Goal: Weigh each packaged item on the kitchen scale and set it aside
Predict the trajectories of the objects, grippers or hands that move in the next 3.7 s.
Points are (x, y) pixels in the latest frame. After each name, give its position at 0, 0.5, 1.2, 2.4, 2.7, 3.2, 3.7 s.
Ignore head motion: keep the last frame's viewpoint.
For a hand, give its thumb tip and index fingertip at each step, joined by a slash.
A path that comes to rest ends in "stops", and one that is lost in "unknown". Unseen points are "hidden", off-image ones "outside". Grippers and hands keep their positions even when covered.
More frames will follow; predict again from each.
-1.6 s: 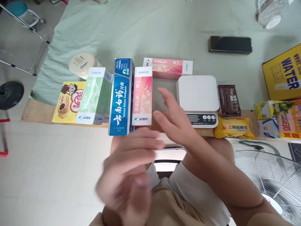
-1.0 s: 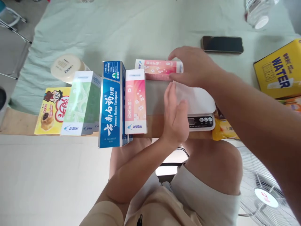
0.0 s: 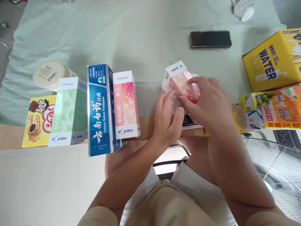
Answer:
pink floral toothpaste box: (184, 85) (183, 84) (243, 56) (257, 63) (245, 69) stops
pink floral toothpaste box: (126, 104) (126, 104) (126, 104) (126, 104) (126, 104) (126, 104) (137, 92)
left hand: (181, 106)/(179, 92) (198, 113)/(190, 89) (258, 61)/(252, 66) (274, 75)/(266, 78) (228, 104)/(231, 102) (124, 166)/(131, 120) (149, 177)/(152, 130)
right hand: (180, 97)/(186, 83) (186, 106)/(182, 88) outside outside outside (134, 122)/(136, 103) (151, 121)/(150, 85)

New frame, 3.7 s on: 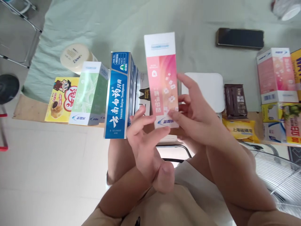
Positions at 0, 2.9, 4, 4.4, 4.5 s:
pink floral toothpaste box: (162, 80) (292, 65) stops
black and silver R&O box: (144, 95) (144, 95) (159, 104) (176, 90) (199, 83)
left hand: (168, 162)/(171, 120) (189, 129)/(188, 139) (160, 142)/(160, 130) (171, 143)/(172, 125) (179, 126)/(183, 110)
right hand: (167, 112)/(171, 77) outside (151, 123)/(151, 110) (174, 121)/(164, 102) (188, 114)/(181, 92)

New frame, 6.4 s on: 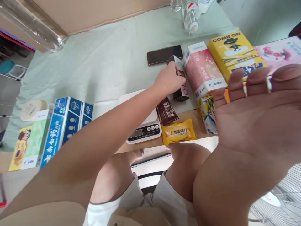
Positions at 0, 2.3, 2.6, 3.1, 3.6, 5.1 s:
blue Yunnan Baiyao toothpaste box: (59, 126) (68, 116) (133, 106) (137, 104) (128, 104) (129, 103)

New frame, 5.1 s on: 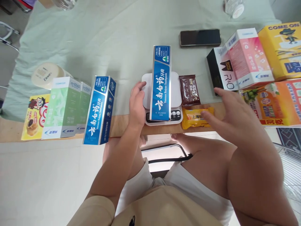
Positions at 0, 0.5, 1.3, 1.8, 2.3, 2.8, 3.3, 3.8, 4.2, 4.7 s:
blue Yunnan Baiyao toothpaste box: (161, 83) (161, 84) (222, 66) (212, 64) (213, 65) (208, 69) (233, 43) stops
blue Yunnan Baiyao toothpaste box: (100, 110) (100, 110) (100, 110) (100, 110) (100, 110) (100, 110) (101, 103) (107, 98) (153, 82) (160, 86)
right hand: (199, 111)/(208, 91) (157, 115)/(159, 91) (243, 81)/(235, 71) (223, 82)/(220, 74) (201, 96)/(194, 87) (202, 92)/(197, 82) (116, 140)/(105, 124) (108, 139)/(104, 112) (146, 122)/(145, 96) (161, 109)/(163, 89)

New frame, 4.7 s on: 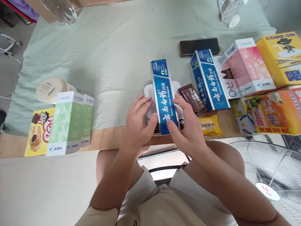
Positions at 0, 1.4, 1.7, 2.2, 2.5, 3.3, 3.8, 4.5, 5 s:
blue Yunnan Baiyao toothpaste box: (164, 97) (250, 57) (254, 54) (235, 61) (240, 63) (238, 60) (235, 64) (236, 63) (234, 66)
left hand: (157, 112)/(157, 102) (249, 80)/(243, 73) (252, 73)/(248, 72) (229, 81)/(219, 82) (233, 84)/(224, 92) (227, 79)/(225, 82) (219, 89)/(211, 85) (217, 90)/(220, 72) (194, 101)/(205, 101)
right hand: (167, 121)/(169, 101) (256, 92)/(258, 79) (256, 93)/(263, 80) (234, 95)/(239, 80) (245, 94)/(248, 79) (240, 93)/(232, 80) (226, 93)/(220, 82) (224, 93)/(220, 83) (212, 110)/(204, 105)

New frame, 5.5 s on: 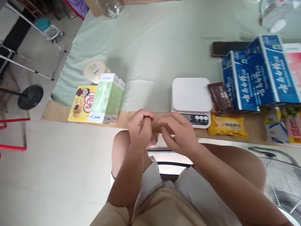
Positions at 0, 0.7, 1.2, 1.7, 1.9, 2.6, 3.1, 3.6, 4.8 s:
light green toothpaste box: (103, 98) (101, 101) (161, 95) (187, 93) (187, 92) (261, 68) (275, 66) (285, 64) hidden
left hand: (144, 118)/(153, 121) (65, 126)/(75, 117) unknown
right hand: (167, 126)/(160, 126) (109, 94)/(102, 80) (165, 89)/(162, 75) (189, 101)/(192, 87) (183, 108)/(186, 92) (266, 98)/(267, 77) (280, 99)/(283, 89) (260, 99)/(264, 93) (112, 128)/(111, 116)

